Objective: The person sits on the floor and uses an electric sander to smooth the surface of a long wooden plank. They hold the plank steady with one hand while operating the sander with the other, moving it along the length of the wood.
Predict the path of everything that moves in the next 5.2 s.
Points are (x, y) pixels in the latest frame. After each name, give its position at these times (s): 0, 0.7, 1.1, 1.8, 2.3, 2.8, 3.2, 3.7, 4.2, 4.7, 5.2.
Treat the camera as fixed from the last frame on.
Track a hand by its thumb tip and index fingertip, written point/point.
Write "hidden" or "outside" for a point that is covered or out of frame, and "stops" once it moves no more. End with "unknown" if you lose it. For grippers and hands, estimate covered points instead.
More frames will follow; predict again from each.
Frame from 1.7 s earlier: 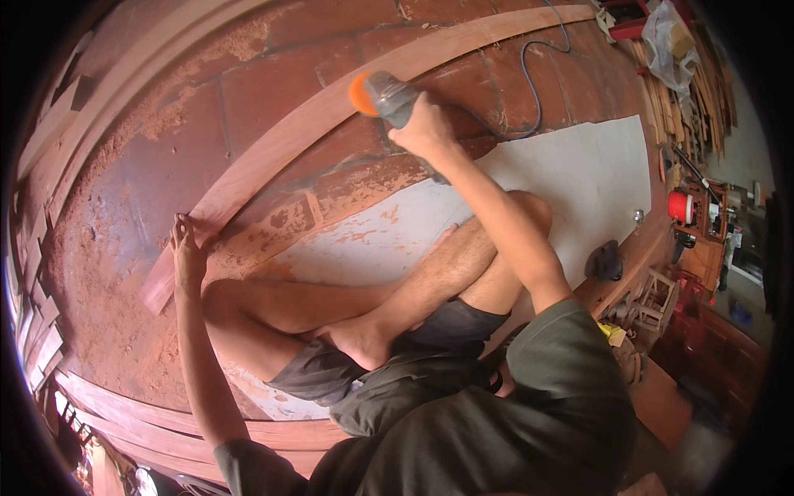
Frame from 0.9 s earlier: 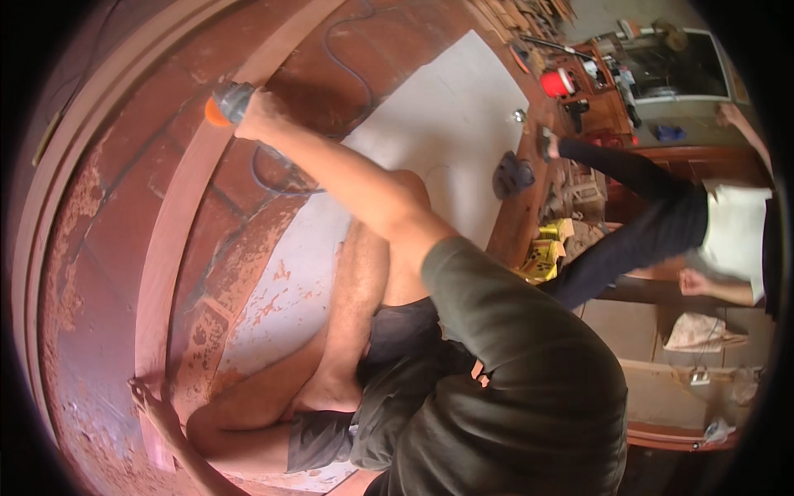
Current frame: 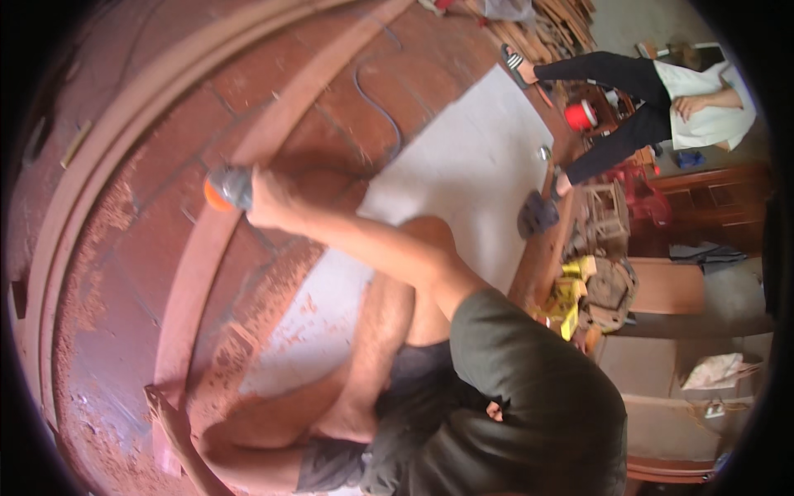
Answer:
electric sander with orange pad: (241, 190) (261, 179) (256, 174) (237, 225) (245, 204) (242, 190) (256, 154) (263, 151) (284, 140) (306, 124) (276, 144)
left hand: (177, 391)/(144, 378) (206, 283)/(175, 266) (203, 313)/(172, 299) (187, 364)/(160, 347) (185, 366)/(159, 345) (187, 366)/(160, 345) (190, 363)/(162, 343) (190, 361)/(162, 342) (200, 342)/(160, 328) (234, 241)/(190, 230) (225, 264)/(189, 257)
right hand: (254, 207)/(258, 169) (274, 202)/(282, 164) (267, 198)/(272, 156) (257, 247)/(257, 207) (262, 223)/(269, 187) (255, 213)/(265, 175) (265, 181)/(273, 148) (268, 182)/(280, 147) (280, 170)/(299, 137) (298, 152)/(318, 127) (284, 167)/(289, 134)

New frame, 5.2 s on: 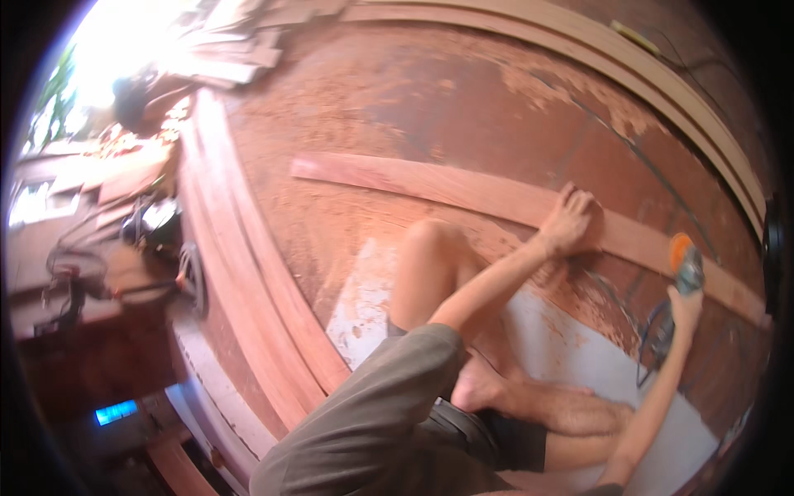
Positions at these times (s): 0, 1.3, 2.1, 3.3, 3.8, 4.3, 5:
electric sander with orange pad: (689, 278) (682, 283) (698, 281) (693, 285) (696, 292) (679, 293) (696, 291)
left hand: (601, 248)/(600, 207) (592, 254)/(583, 202) (594, 256)/(584, 203) (586, 245)/(583, 200) (586, 248)/(583, 202) (583, 245)/(577, 203) (591, 255)/(583, 203)
right hand: (675, 291)/(695, 286) (671, 293)/(689, 293) (685, 293)/(700, 292) (677, 293)/(698, 300) (678, 298)/(698, 303) (663, 302)/(682, 296) (686, 303)/(702, 301)

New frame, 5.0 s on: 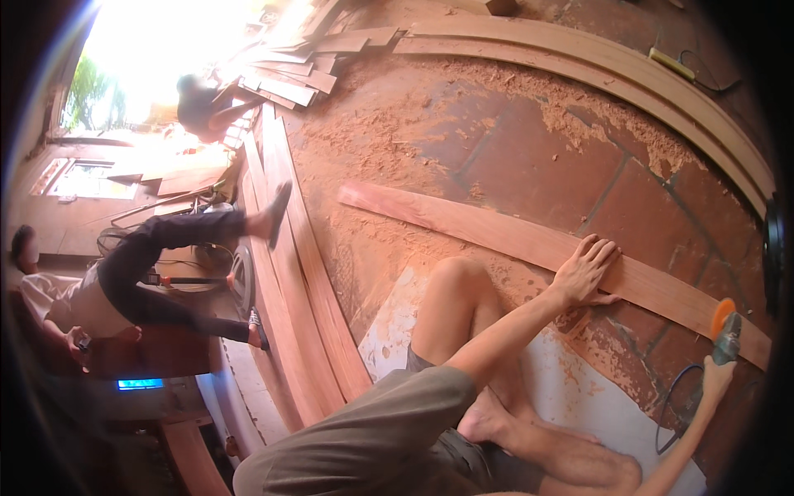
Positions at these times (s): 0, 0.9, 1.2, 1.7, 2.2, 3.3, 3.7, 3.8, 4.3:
electric sander with orange pad: (725, 347) (716, 338) (742, 335) (722, 404) outside (686, 442) (699, 412) (698, 358) (616, 256)
left hand: (618, 302)/(616, 247) (619, 297)/(617, 245) (605, 301)/(608, 258) (593, 326)/(600, 293) (598, 329)/(608, 292) (614, 272)/(625, 237) (515, 217)/(527, 178) (516, 218)/(525, 180) (527, 220)/(526, 174)
right hand: (713, 360)/(729, 359) (702, 352)/(718, 350) (721, 341)/(727, 333) (419, 425)/(412, 402) (464, 422)/(472, 387) (695, 444)/(698, 423) (695, 399)/(697, 390) (678, 361)/(689, 355) (601, 274)/(628, 262)

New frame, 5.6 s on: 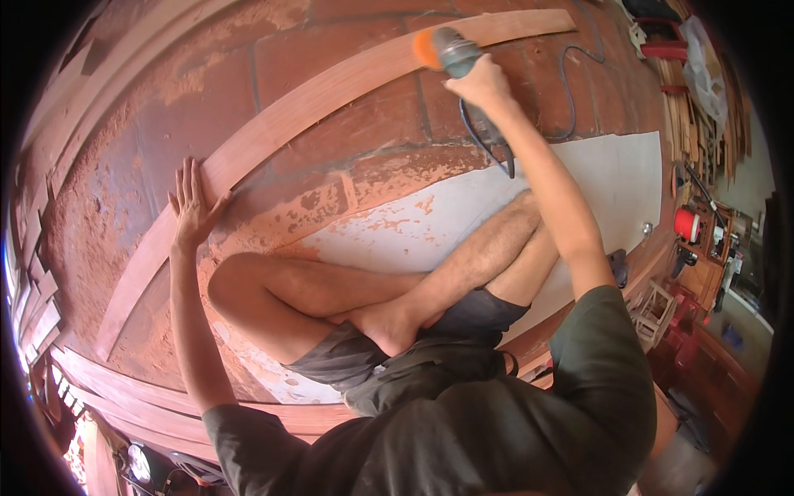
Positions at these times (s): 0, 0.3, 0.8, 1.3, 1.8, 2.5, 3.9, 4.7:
electric sander with orange pad: (460, 60) (383, 75) (454, 43) (454, 50) (455, 74) (458, 65) (520, 44) (555, 40)
long reddish wooden plank: (285, 119) (285, 119) (285, 119) (307, 98) (229, 181) (272, 151) stops
right hand: (446, 85)/(475, 62) (392, 105)/(413, 77) (442, 66)/(475, 50) (451, 73)/(478, 53) (455, 92)/(468, 70) (460, 81)/(474, 61) (510, 56)/(536, 50) (539, 50)/(558, 49)

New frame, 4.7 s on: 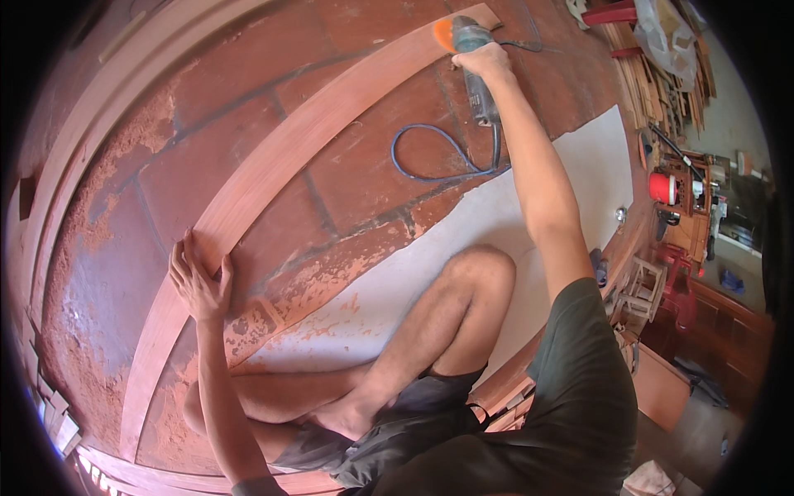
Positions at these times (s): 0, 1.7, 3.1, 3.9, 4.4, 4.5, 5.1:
electric sander with orange pad: (473, 45) (475, 130) (391, 94) (458, 65) (411, 75) (383, 106) (462, 197)
left hand: (223, 257)/(187, 231) (130, 353)/(108, 320) (221, 241)/(191, 212) (223, 243)/(194, 213) (216, 241)/(191, 215) (194, 252)/(174, 224) outside
right hand: (454, 64)/(479, 54) (460, 120)/(450, 117) (392, 122)/(424, 92) (441, 86)/(469, 74) (395, 103)/(419, 80) (369, 119)/(384, 104) (477, 182)/(467, 165)

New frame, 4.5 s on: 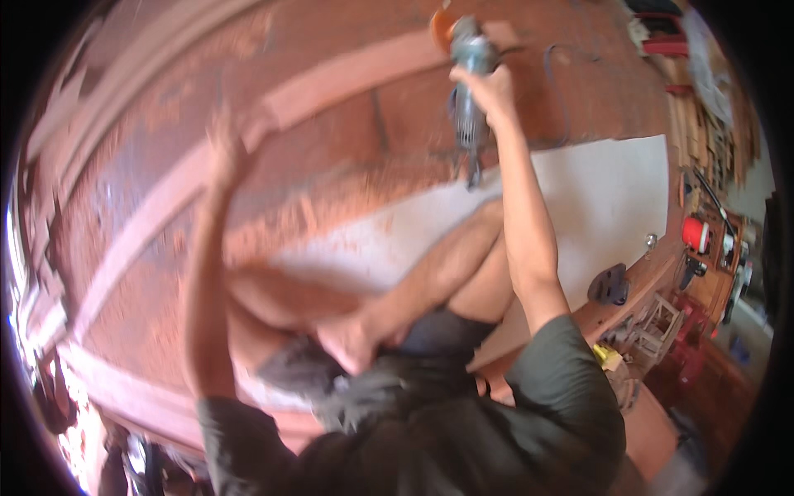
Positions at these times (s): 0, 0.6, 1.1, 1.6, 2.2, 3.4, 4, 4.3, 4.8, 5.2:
electric sander with orange pad: (473, 68) (524, 152) (528, 142) (538, 143) (563, 157) (566, 159) (562, 158) (560, 156) stops
long reddish wooden plank: (242, 129) (242, 129) (242, 129) (242, 129) (231, 124) (242, 340) (235, 346) (239, 363) (273, 391) (249, 381)
left hand: (267, 136)/(259, 106) (202, 348)/(166, 299) (243, 474)/(179, 494) (244, 162)/(226, 123) (296, 114)/(271, 87) (278, 381)/(248, 332) (243, 389)/(234, 349) (248, 412)/(234, 374) (288, 444)/(283, 398) (249, 430)/(235, 386)
right hand: (460, 73)/(474, 69) (540, 139)/(534, 128) (551, 123)/(531, 122) (547, 130)/(525, 123) (570, 146)/(555, 135) (576, 153)/(561, 142) (572, 149)/(558, 139) (568, 148)/(555, 139) (570, 143)/(556, 135) (573, 143)/(560, 135)

